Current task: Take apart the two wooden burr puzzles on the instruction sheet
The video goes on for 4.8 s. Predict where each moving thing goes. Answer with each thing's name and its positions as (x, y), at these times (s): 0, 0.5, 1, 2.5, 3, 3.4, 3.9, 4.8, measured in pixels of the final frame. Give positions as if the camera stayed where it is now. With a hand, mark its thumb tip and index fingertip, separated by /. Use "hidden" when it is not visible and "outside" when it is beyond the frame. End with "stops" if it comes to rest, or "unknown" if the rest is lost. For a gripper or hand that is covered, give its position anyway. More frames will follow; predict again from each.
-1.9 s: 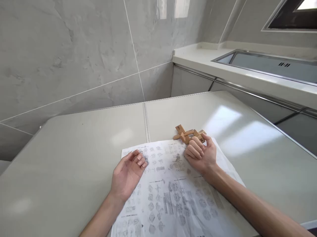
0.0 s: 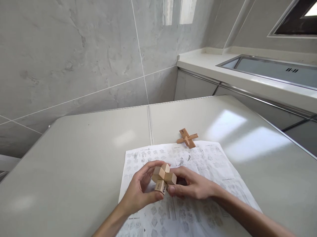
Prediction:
light notched wooden puzzle bar: (162, 180) (159, 172) (162, 188) (160, 181) (160, 179) (147, 165) (138, 154) (135, 151)
left hand: (164, 196)/(164, 164) (167, 187)/(160, 161) (173, 218)/(169, 174) (169, 198)/(166, 167) (169, 197)/(163, 163) (155, 173)/(148, 153) (143, 161)/(135, 144) (159, 174)/(158, 170)
right hand: (167, 191)/(170, 194) (168, 176)/(166, 170) (168, 198)/(169, 202) (170, 181)/(174, 194) (170, 173)/(170, 183) (171, 163)/(176, 174) (171, 161)/(173, 170) (171, 163)/(172, 174)

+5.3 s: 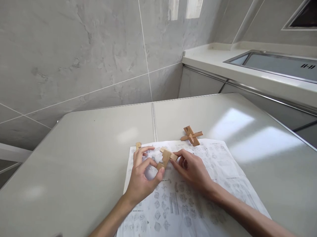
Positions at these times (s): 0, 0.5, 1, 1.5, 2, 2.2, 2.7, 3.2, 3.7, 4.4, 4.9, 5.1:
light notched wooden puzzle bar: (139, 146) (139, 146) (139, 146) (138, 151) (137, 157) (136, 156) (135, 155) (133, 157) (133, 156) (132, 152) stops
light notched wooden puzzle bar: (163, 162) (158, 159) (159, 161) (146, 157) (141, 154) (140, 154) (139, 153) (137, 154) (137, 154) (137, 150) stops
light notched wooden puzzle bar: (170, 155) (171, 157) (164, 159) (151, 155) (146, 152) (144, 152) (144, 150) (141, 150) (141, 150) (141, 144) stops
brown flat slotted puzzle piece: (191, 136) (191, 136) (191, 136) (191, 136) (191, 136) (191, 136) (191, 136) (191, 136) (188, 137) (177, 155) (174, 162) (173, 162)
left hand: (161, 166)/(157, 172) (157, 164)/(153, 169) (166, 169)/(160, 157) (155, 159)/(155, 146) (150, 157)/(149, 143) (149, 156)/(147, 144) (148, 156)/(145, 141) (146, 158)/(141, 141) (147, 159)/(140, 140) (176, 168)/(166, 142) (181, 180)/(174, 148) (179, 178)/(172, 147)
right hand: (172, 160)/(175, 162) (174, 161)/(181, 166) (169, 164)/(170, 163) (170, 165)/(166, 165) (173, 163)/(170, 166) (174, 157)/(173, 163) (183, 142)/(179, 152) (188, 136)/(182, 145) (187, 137)/(183, 141) (172, 164)/(176, 180) (170, 168)/(168, 179) (169, 166)/(167, 178)

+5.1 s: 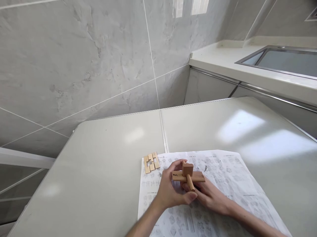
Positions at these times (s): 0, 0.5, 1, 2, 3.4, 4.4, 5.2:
brown flat slotted puzzle piece: (189, 178) (192, 170) (188, 161) (196, 151) hidden (181, 163) (181, 163)
brown flat slotted puzzle piece: hidden hidden (184, 165) (175, 158) (177, 159) (187, 167) (176, 166)
brown flat slotted puzzle piece: hidden hidden hidden (180, 157) (180, 160) (202, 170) (195, 163)
left hand: (198, 198)/(187, 161) (186, 173)/(186, 156) (182, 169)/(183, 170) (173, 160)/(173, 165) (174, 160)/(174, 166) (182, 167)/(182, 172) (174, 154)/(168, 164)
right hand: (186, 184)/(184, 193) (187, 179)/(197, 196) (192, 168)/(199, 187) (200, 158)/(198, 172) (193, 166)/(199, 172) (201, 163)/(191, 161) (195, 161)/(190, 156)

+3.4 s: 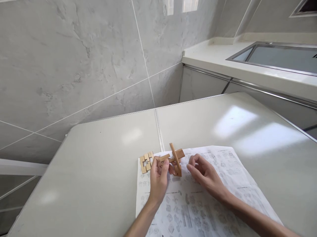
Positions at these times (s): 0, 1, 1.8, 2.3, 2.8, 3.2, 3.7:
brown flat slotted puzzle piece: (172, 158) (182, 165) (172, 166) (172, 164) (173, 163) (174, 163) (177, 170)
brown flat slotted puzzle piece: (175, 159) (197, 167) (190, 161) (187, 161) (186, 159) (185, 160) (187, 164)
left hand: (169, 159)/(169, 165) (177, 166)/(177, 171) (170, 153)/(164, 163) (178, 155)/(168, 168) (175, 159)/(168, 163) (179, 159)/(175, 159) (193, 176)/(190, 152)
right hand: (187, 165)/(194, 169) (195, 161)/(186, 159) (190, 159)/(185, 154) (188, 162)/(182, 155) (188, 160)/(184, 154) stops

